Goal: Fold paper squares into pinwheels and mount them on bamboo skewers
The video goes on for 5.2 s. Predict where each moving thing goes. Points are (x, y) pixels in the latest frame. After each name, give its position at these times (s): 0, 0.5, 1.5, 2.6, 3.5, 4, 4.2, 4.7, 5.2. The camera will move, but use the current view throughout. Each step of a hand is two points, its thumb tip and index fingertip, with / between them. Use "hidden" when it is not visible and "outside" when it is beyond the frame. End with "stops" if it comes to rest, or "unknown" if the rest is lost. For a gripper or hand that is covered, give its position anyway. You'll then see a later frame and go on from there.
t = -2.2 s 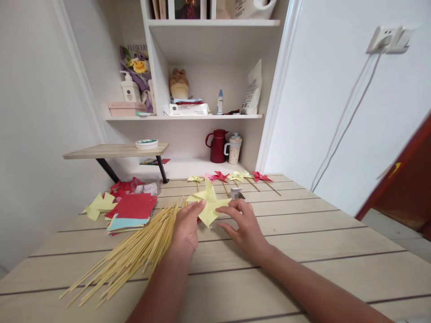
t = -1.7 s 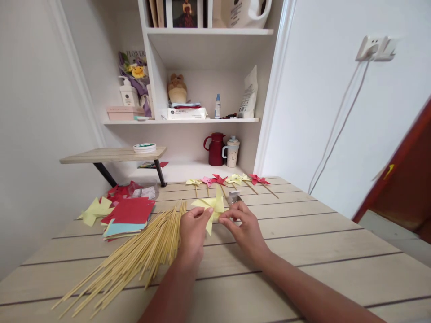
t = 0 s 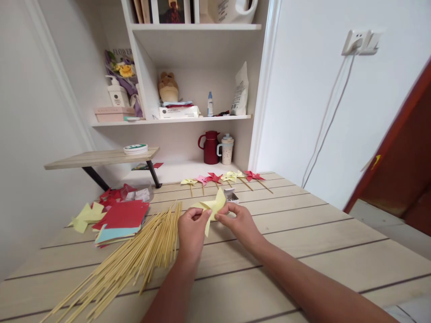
yellow paper pinwheel: (215, 208) (214, 208) (217, 210) (223, 206) (214, 209) (201, 205) (207, 207) (208, 208) (209, 211)
left hand: (212, 210)/(209, 214) (213, 211)/(211, 216) (217, 211)/(213, 214) (208, 204)/(200, 194) (213, 210)/(211, 213) (196, 206)/(197, 207) (200, 207)/(200, 208) (205, 210)/(205, 212) (204, 212)/(204, 215)
right hand: (217, 214)/(223, 219) (217, 217)/(221, 222) (216, 213)/(214, 211) (224, 207)/(222, 208) (217, 210)/(213, 211) (213, 196)/(213, 194) (217, 195)/(213, 195) (211, 207)/(213, 210) (209, 211)/(210, 211)

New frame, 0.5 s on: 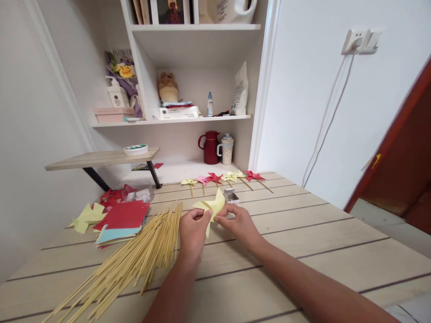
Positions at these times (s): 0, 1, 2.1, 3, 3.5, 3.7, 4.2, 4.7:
yellow paper pinwheel: (214, 208) (217, 210) (223, 206) (214, 209) (201, 206) (207, 207) (208, 208) (209, 211)
left hand: (213, 211)/(211, 216) (217, 211)/(214, 214) (208, 204)/(200, 194) (213, 210)/(211, 213) (197, 206)/(197, 207) (200, 207)/(201, 209) (205, 210)/(205, 212) (204, 212)/(205, 215)
right hand: (217, 217)/(221, 222) (217, 213)/(214, 212) (225, 207)/(223, 208) (217, 210)/(213, 211) (213, 196)/(213, 194) (217, 195)/(213, 195) (211, 207)/(213, 210) (209, 211)/(211, 211)

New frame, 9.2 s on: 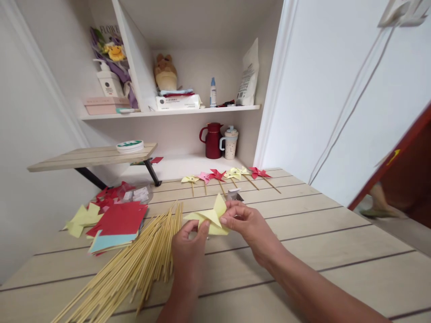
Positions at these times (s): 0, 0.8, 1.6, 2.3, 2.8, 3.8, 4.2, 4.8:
yellow paper pinwheel: (213, 217) (217, 220) (217, 222) (218, 222) (221, 219) (210, 219) (215, 215) (222, 206)
left hand: (208, 221)/(208, 228) (212, 223)/(212, 232) (212, 225)/(213, 234) (216, 223)/(216, 226) (216, 224)/(214, 223) (209, 223)/(206, 228) (211, 223)/(198, 210) (218, 213)/(213, 209)
right hand: (219, 218)/(225, 224) (222, 214)/(220, 215) (218, 221)/(214, 217) (217, 219)/(216, 220) (220, 218)/(219, 218) (214, 226)/(224, 232) (220, 218)/(228, 225) (224, 212)/(225, 217)

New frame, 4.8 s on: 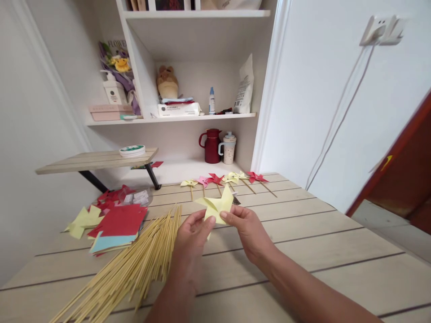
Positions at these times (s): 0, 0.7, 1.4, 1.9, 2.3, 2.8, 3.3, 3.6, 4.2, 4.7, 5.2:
yellow paper pinwheel: (218, 208) (215, 210) (211, 226) (218, 218) (219, 213) (213, 220) (213, 221) (214, 220) (213, 219) (213, 219) (204, 218)
left hand: (215, 214)/(211, 211) (216, 214)/(214, 212) (208, 232)/(211, 234) (213, 217)/(208, 208) (202, 212)/(204, 214) (210, 221)/(209, 222) (210, 224)/(209, 226) (211, 224)/(210, 223) (211, 224)/(210, 225) (210, 225)/(208, 227) (203, 222)/(201, 225)
right hand: (220, 213)/(222, 219) (217, 218)/(219, 224) (212, 233)/(212, 227) (219, 215)/(219, 222) (223, 211)/(223, 218) (218, 218)/(219, 225) (216, 218)/(221, 227) (218, 217)/(221, 225) (218, 217)/(221, 223) (217, 219)/(221, 226) (219, 213)/(215, 208)

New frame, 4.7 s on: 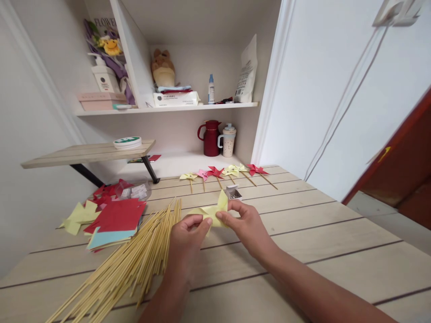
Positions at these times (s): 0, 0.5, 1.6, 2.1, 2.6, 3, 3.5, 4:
yellow paper pinwheel: (215, 213) (205, 211) (195, 206) (194, 207) (193, 207) (196, 208) stops
left hand: (212, 218)/(210, 220) (204, 216)/(202, 219) (192, 211)/(192, 213) (193, 212)/(192, 213) (191, 212)/(190, 212) (193, 213)/(193, 214) stops
right hand: (219, 212)/(224, 219) (221, 206)/(217, 201) (212, 230)/(210, 234) (222, 241)/(223, 242) (226, 230)/(221, 233) (224, 241)/(219, 236) (224, 230)/(218, 232) (224, 241)/(220, 239)

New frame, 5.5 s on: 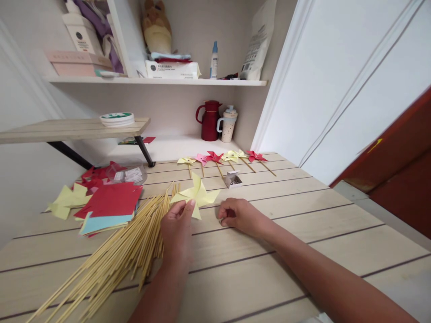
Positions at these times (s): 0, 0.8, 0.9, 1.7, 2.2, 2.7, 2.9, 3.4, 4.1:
yellow paper pinwheel: (197, 195) (196, 195) (197, 196) (208, 198) (215, 200) (216, 200) (217, 199) (219, 196) (221, 197)
left hand: (195, 200)/(194, 201) (195, 201)/(194, 202) (195, 200)/(194, 203) (206, 204)/(205, 209) (210, 207)/(212, 211) (213, 209)/(214, 209) (212, 209)/(213, 209) (213, 211)/(214, 210) (210, 213)/(214, 208)
right hand: (225, 224)/(223, 222) (222, 220)/(222, 221) (220, 216)/(222, 216) (219, 207)/(220, 212) (219, 207)/(221, 212) (220, 206)/(222, 212) (220, 206)/(222, 212) (220, 206)/(223, 211) (222, 206)/(227, 202)

